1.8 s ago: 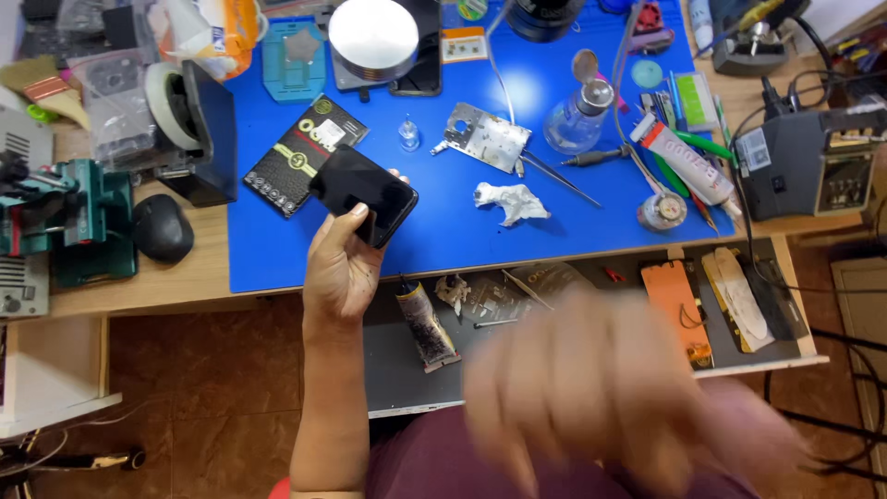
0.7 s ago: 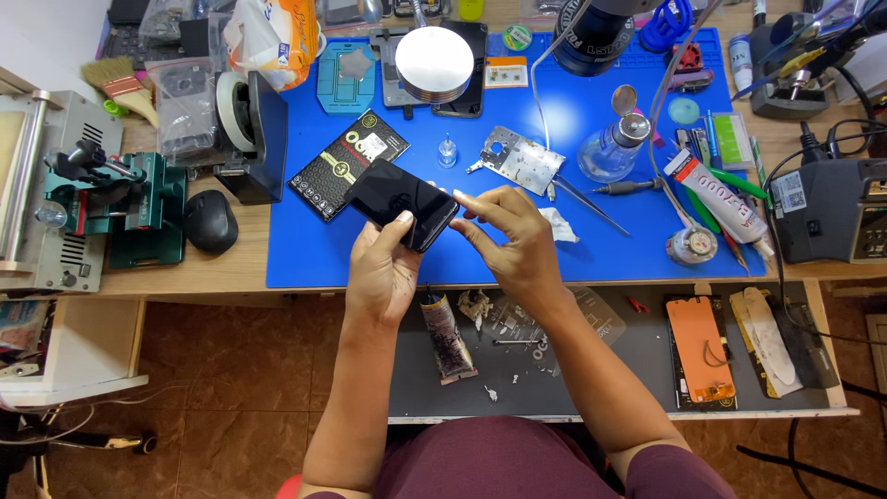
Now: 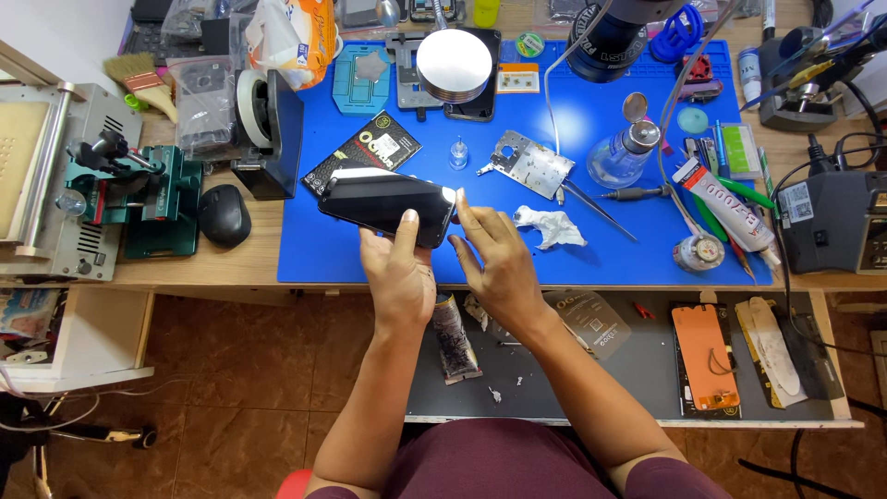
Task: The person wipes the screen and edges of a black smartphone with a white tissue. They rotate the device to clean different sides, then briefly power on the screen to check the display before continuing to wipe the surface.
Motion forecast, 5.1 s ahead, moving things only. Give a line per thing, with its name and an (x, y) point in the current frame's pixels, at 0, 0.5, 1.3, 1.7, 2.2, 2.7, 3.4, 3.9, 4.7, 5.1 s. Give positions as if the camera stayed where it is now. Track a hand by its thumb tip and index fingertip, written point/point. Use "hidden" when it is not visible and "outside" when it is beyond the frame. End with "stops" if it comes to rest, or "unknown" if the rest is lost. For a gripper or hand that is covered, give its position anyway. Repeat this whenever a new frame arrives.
black smartphone: (387, 208) (382, 208) (371, 206) (374, 207) (410, 213) (419, 215) (432, 231) (423, 220) (435, 233) (396, 203)
crumpled white tissue: (550, 227) (550, 227) (550, 227) (550, 227) (529, 221) (512, 248) (490, 252) (488, 259) (492, 266) (512, 216)
left hand: (414, 213)/(382, 193) (411, 214)/(373, 194) (397, 217)/(359, 205) (400, 214)/(366, 193) (409, 226)/(406, 208) (422, 240)/(427, 206) (441, 263)/(444, 221) (435, 251)/(432, 209) (446, 265)/(446, 220) (412, 229)/(401, 192)
right hand: (455, 242)/(454, 203) (454, 247)/(447, 210) (438, 267)/(431, 235) (458, 278)/(451, 243) (535, 235)/(532, 220) (509, 253)/(512, 249) (495, 246)/(500, 235) (488, 263)/(482, 253) (486, 253)/(483, 236) (504, 204)/(502, 192)

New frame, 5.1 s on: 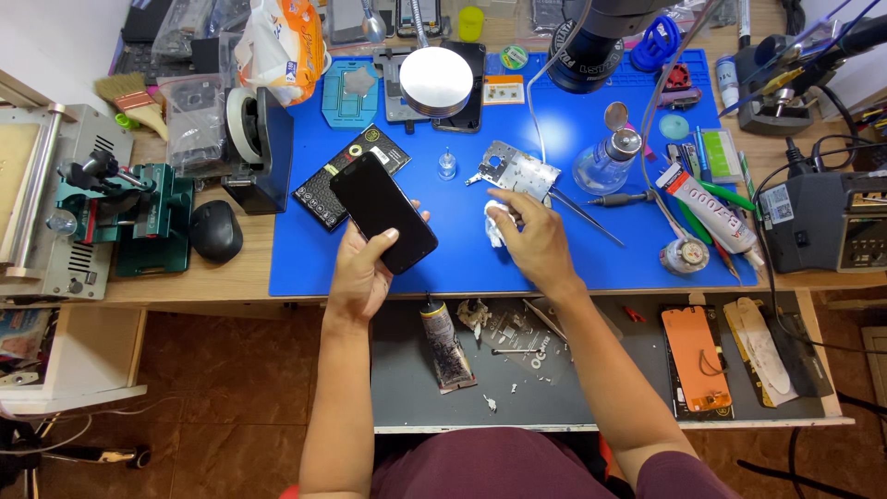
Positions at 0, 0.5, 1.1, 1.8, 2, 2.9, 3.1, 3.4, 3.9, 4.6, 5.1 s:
black smartphone: (384, 213) (401, 207) (405, 212) (407, 214) (407, 213) (406, 213) (394, 204) (390, 202) (395, 205) stops
crumpled white tissue: (498, 223) (493, 191) (567, 163) (647, 153) (649, 152) (645, 135) (638, 162) (537, 239) (459, 233) (456, 231) (451, 231)
left hand: (400, 239)/(388, 203) (413, 231)/(407, 197) (415, 231)/(409, 203) (414, 233)/(408, 205) (414, 234)/(409, 207) (414, 230)/(411, 202) (412, 230)/(397, 196) (413, 227)/(391, 194) (423, 233)/(394, 200) stops
right hand: (491, 212)/(489, 200) (486, 186)/(477, 177) (558, 162)/(556, 138) (613, 154)/(645, 146) (616, 155)/(645, 143) (638, 140)/(636, 130) (631, 161)/(620, 154) (526, 234)/(520, 241) (465, 247)/(462, 237) (462, 244)/(454, 235) (459, 244)/(449, 238)

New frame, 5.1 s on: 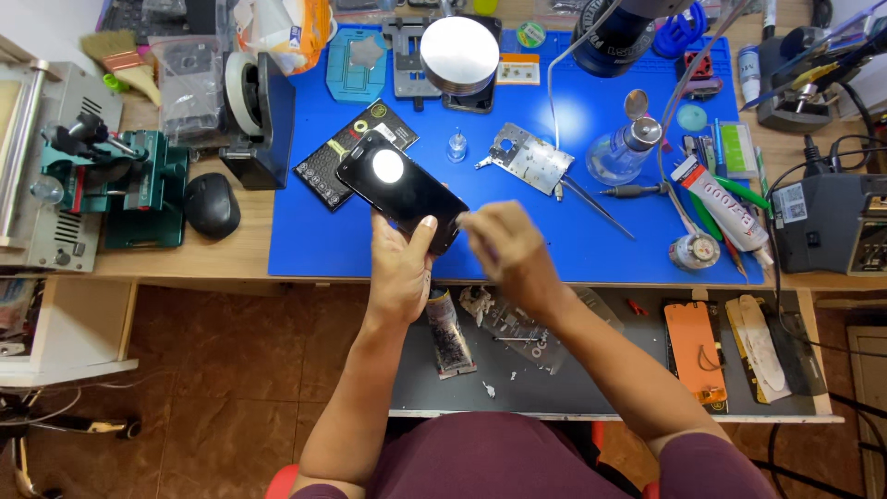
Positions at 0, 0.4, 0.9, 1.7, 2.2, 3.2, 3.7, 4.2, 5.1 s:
black smartphone: (402, 193) (401, 193) (402, 200) (412, 201) (415, 201) (418, 199) (414, 194) (389, 178) (435, 237)
crumpled white tissue: (464, 219) (459, 224) (456, 227) (522, 201) (479, 206) (526, 203) (517, 208) (433, 235) (462, 185)
left hand: (434, 218)/(400, 187) (430, 221)/(400, 190) (428, 220)/(400, 190) (429, 221)/(416, 193) (434, 224)/(420, 192) (421, 202)/(421, 201) (417, 209)/(419, 188) (418, 214)/(386, 187) (447, 254)/(433, 204)
right hand: (471, 233)/(461, 226) (467, 238)/(454, 231) (461, 242)/(451, 236) (516, 196)/(509, 192) (483, 218)/(475, 206) (517, 196)/(507, 191) (509, 200)/(496, 207) (443, 249)/(434, 239) (473, 197)/(462, 194)

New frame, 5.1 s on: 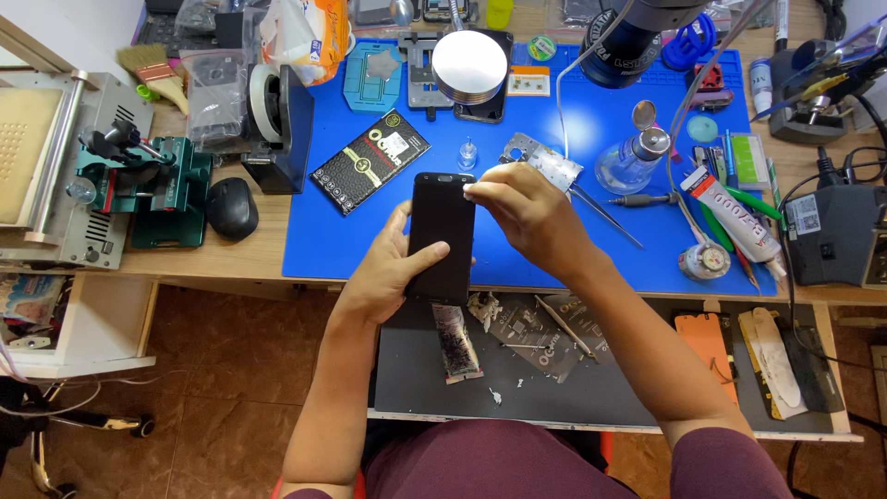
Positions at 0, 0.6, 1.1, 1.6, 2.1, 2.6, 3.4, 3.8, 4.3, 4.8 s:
black smartphone: (442, 238) (434, 245) (433, 251) (436, 255) (433, 256) (433, 256) (429, 225) stops
crumpled white tissue: (470, 189) (457, 259) (462, 244) (475, 207) (454, 267) (470, 212) (504, 233) (449, 236) (450, 238) (440, 252)
left hand: (454, 255)/(441, 207) (443, 260)/(432, 209) (442, 266)/(438, 212) (446, 269)/(446, 217) (437, 272)/(435, 224) (442, 269)/(440, 218) (435, 242)/(424, 203) (429, 241)/(422, 202) stops
right hand: (480, 200)/(470, 197) (469, 271)/(456, 267) (476, 257)/(461, 253) (493, 217)/(478, 214) (470, 278)/(450, 278) (485, 224)/(467, 221) (491, 239)/(483, 225) (460, 248)/(446, 244) (466, 246)/(448, 243) (455, 262)/(433, 258)

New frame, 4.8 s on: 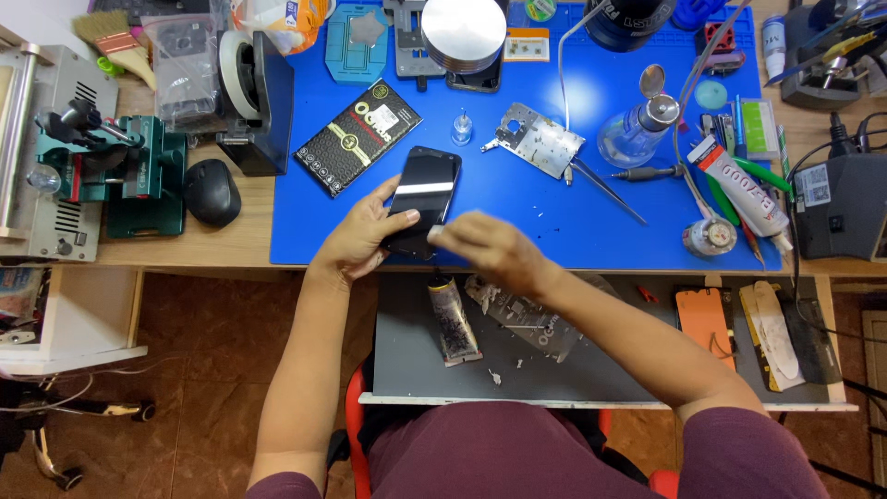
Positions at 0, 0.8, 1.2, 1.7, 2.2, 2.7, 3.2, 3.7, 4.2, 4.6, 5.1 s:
black smartphone: (423, 204) (421, 204) (423, 207) (405, 189) (427, 192) (396, 182) (417, 202) (420, 191) (445, 246) (427, 223) (429, 222)
crumpled white tissue: (437, 234) (448, 196) (453, 187) (433, 301) (488, 228) (482, 249) (477, 217) (495, 221) (494, 199) (482, 182) (471, 197)
left hand: (423, 222)/(416, 177) (426, 227)/(426, 176) (423, 229)/(428, 183) (400, 205)/(410, 176) (426, 218)/(429, 177) (422, 206)/(407, 176) (460, 215)/(446, 192) (446, 228)/(442, 279) (449, 251)/(457, 230) (442, 231)/(431, 172) (438, 224)/(431, 172)
right hand: (453, 245)/(429, 241) (466, 208)/(440, 203) (463, 198)/(449, 198) (446, 308)/(429, 309) (486, 246)/(479, 230) (490, 263)/(476, 254) (489, 236)/(475, 222) (493, 220)/(480, 221) (480, 205)/(473, 207) (484, 190)/(478, 184) (474, 204)/(473, 201)

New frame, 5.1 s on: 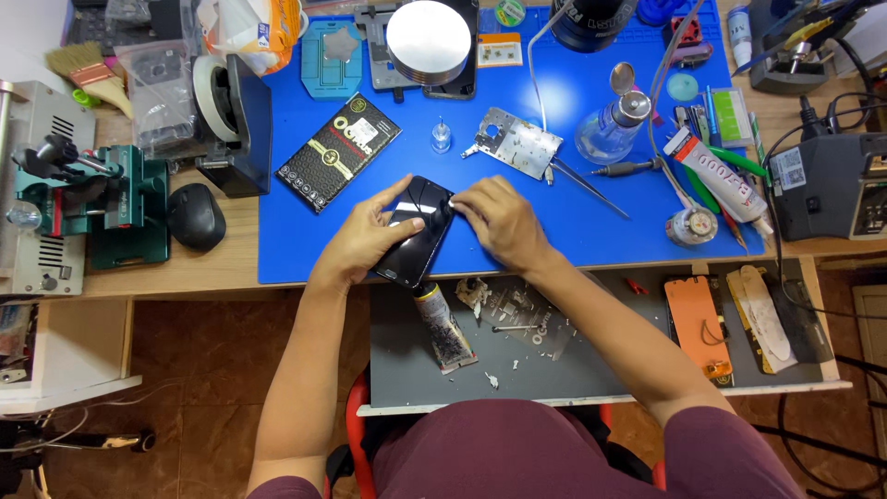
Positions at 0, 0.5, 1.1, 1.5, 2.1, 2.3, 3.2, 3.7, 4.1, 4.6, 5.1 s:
black smartphone: (414, 231) (415, 231) (416, 229) (416, 227) (414, 229) (413, 229) (414, 226) (400, 205) (400, 198) (384, 190) (386, 188)
crumpled white tissue: (453, 204) (427, 255) (440, 224) (428, 250) (422, 264) (449, 198) (440, 219) (480, 242) (448, 226) (441, 224) (430, 237)
left hand: (423, 233)/(412, 182) (421, 232)/(410, 181) (422, 227)/(407, 181) (420, 225)/(406, 179) (423, 224)/(408, 173) (422, 227)/(408, 180) (418, 223)/(404, 178) (396, 195)/(397, 185) (429, 227)/(389, 170) (426, 203)/(380, 168) (425, 190)/(385, 165)
right hand: (457, 210)/(455, 208) (435, 267)/(427, 265) (453, 237)/(436, 237) (438, 264)/(422, 258) (431, 275)/(417, 273) (454, 205)/(450, 206) (444, 230)/(438, 230) (469, 242)/(459, 235) (457, 236)/(444, 227) (453, 247)/(438, 234) (443, 251)/(431, 241)

